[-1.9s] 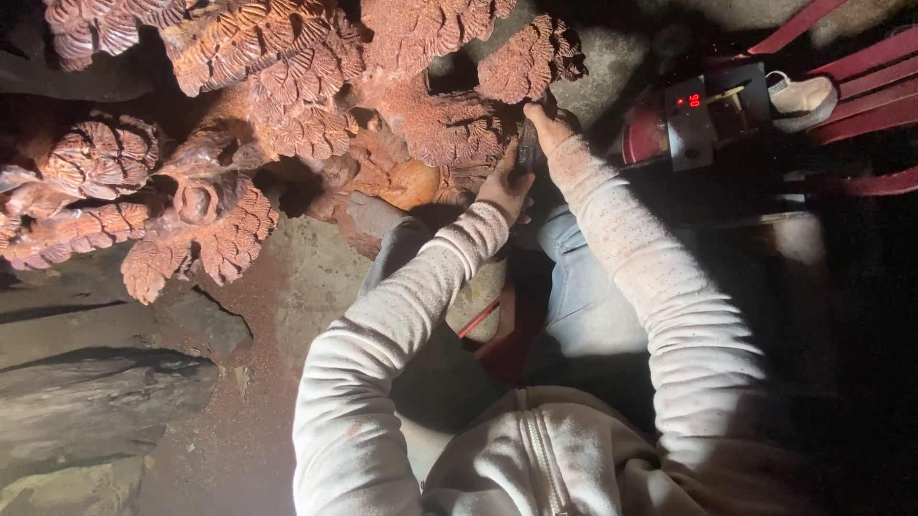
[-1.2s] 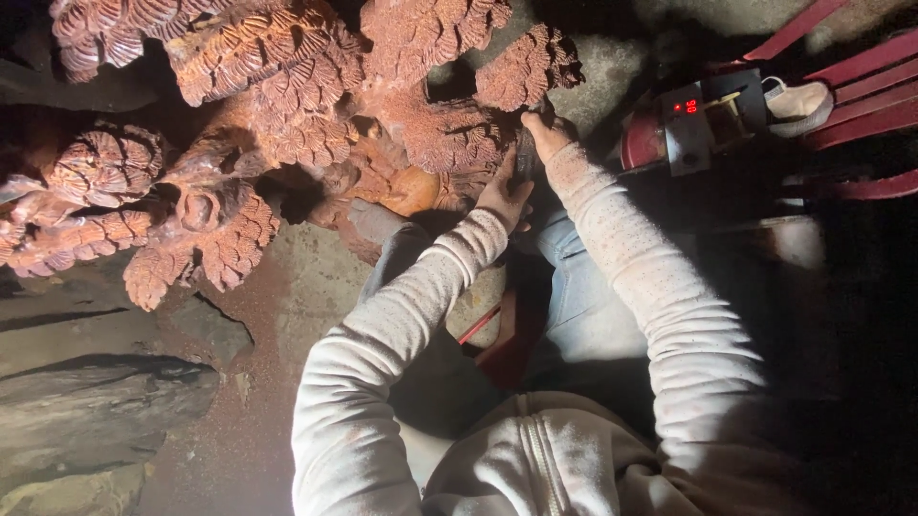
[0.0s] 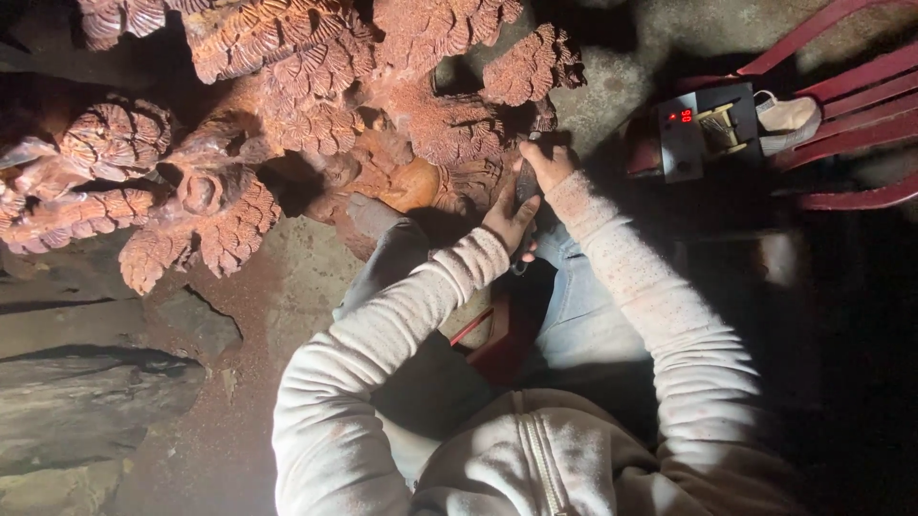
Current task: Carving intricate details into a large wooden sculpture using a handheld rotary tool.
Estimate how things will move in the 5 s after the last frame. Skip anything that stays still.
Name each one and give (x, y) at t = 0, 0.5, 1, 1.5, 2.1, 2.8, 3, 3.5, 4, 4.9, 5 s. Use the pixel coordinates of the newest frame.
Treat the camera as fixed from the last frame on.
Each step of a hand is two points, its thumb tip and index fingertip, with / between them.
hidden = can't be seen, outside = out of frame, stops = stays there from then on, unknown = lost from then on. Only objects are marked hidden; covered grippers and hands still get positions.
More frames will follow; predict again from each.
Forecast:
grey handheld rotary carving tool: (525, 183) (462, 138) (456, 125) (445, 127) (444, 130) (448, 132) (445, 129) (450, 126) (457, 124) (453, 126) (450, 127)
left hand: (536, 196)/(521, 188) (466, 166)/(449, 124) (466, 150)/(448, 105) (455, 155)/(440, 109) (456, 155)/(437, 108) (458, 158)/(442, 111) (457, 156)/(439, 110) (460, 152)/(444, 106) (467, 150)/(450, 104) (460, 152)/(446, 105) (458, 153)/(444, 106)
right hand: (504, 143)/(520, 160) (453, 109)/(465, 126) (457, 90)/(456, 96) (445, 95)/(444, 101) (444, 98)/(443, 102) (448, 98)/(451, 111) (444, 97)/(450, 115) (449, 92)/(455, 110) (458, 92)/(466, 107) (455, 91)/(450, 101) (451, 92)/(450, 101)

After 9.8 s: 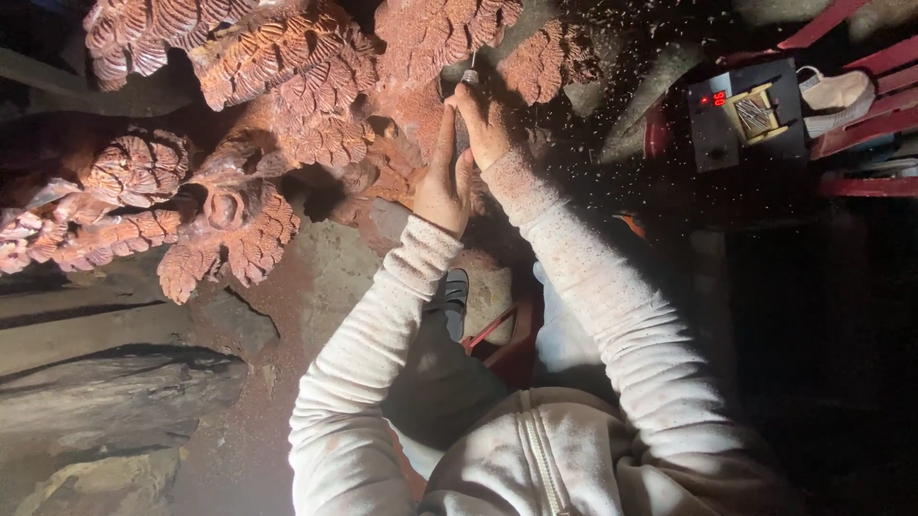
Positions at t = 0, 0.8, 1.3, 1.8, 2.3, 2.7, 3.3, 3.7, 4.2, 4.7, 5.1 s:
grey handheld rotary carving tool: (462, 130) (471, 117) (471, 120) (476, 112) (474, 112) (474, 113) (471, 121) (471, 121) (470, 119) (463, 143) (458, 153)
left hand: (469, 158)/(446, 111) (479, 147)/(454, 103) (482, 142)/(456, 97) (486, 138)/(464, 98) (479, 133)/(463, 90) (481, 136)/(462, 91) (479, 145)/(461, 104) (480, 145)/(461, 104) (480, 145)/(459, 104) (473, 165)/(452, 123) (465, 176)/(451, 134)
right hand: (459, 95)/(445, 107) (476, 80)/(458, 101) (475, 89)/(453, 117) (462, 74)/(460, 91) (471, 77)/(469, 92) (467, 76)/(473, 92) (468, 72)/(463, 92) (465, 83)/(449, 100) (467, 85)/(439, 108) (452, 104)/(434, 123) (439, 115)/(443, 125)

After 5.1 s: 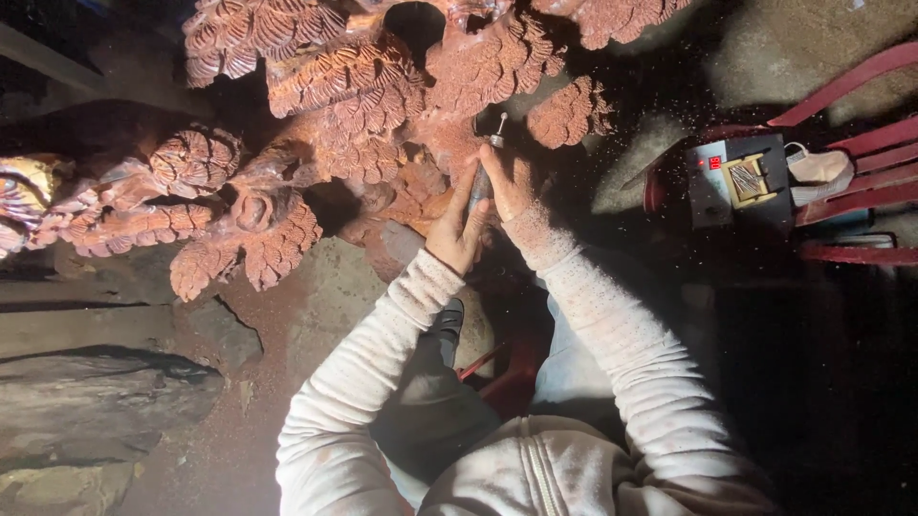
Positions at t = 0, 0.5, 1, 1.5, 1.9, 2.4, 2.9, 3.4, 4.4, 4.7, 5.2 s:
grey handheld rotary carving tool: (482, 181) (477, 175) (420, 109) (407, 89) (413, 111) (376, 178) (389, 213) (410, 194) (380, 195) stops
left hand: (486, 202)/(477, 163) (485, 210)/(467, 163) (436, 163)/(411, 118) (427, 146)/(402, 100) (429, 164)/(408, 120) (390, 211)/(365, 172) (391, 236)/(382, 210) (419, 219)/(402, 185) (374, 212)/(356, 224) (373, 215)/(364, 208) (374, 212)/(362, 212)
right hand: (472, 144)/(470, 154) (476, 147)/(468, 152) (399, 83)/(403, 79) (385, 61)/(403, 63) (391, 85)/(397, 80) (351, 159)/(353, 164) (373, 201)/(402, 213) (391, 173)/(404, 166) (383, 165)/(393, 181) (378, 164)/(388, 177) (378, 160)/(387, 170)

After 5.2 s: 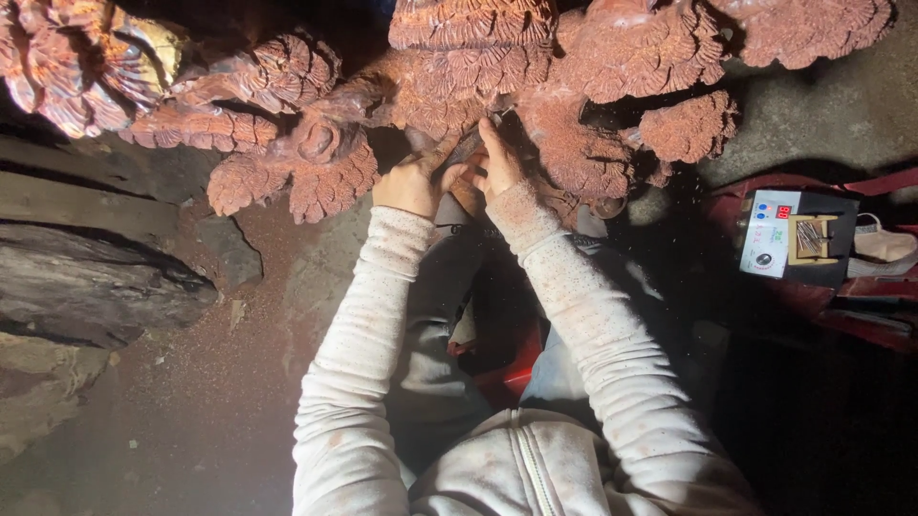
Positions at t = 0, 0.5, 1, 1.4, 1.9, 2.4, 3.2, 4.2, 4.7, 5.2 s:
grey handheld rotary carving tool: (465, 146) (461, 147) (462, 147) (458, 148) (469, 150) (475, 151) (484, 152) (485, 153) (437, 168) (391, 150)
left hand: (459, 168)/(442, 164) (459, 172)/(450, 143) (460, 173)/(449, 145) (460, 172)/(449, 146) (466, 173)/(457, 144) (472, 175)/(468, 144) (478, 177)/(473, 143) (480, 185)/(474, 148) (443, 174)/(427, 141) (400, 167)/(393, 141)
right hand: (480, 114)/(475, 127) (475, 119)/(474, 123) (471, 118)/(473, 124) (466, 120)/(469, 129) (477, 118)/(477, 129) (481, 116)/(484, 130) (479, 117)/(488, 124) (478, 126)/(489, 138) (429, 145)/(435, 148) (377, 147)/(383, 142)

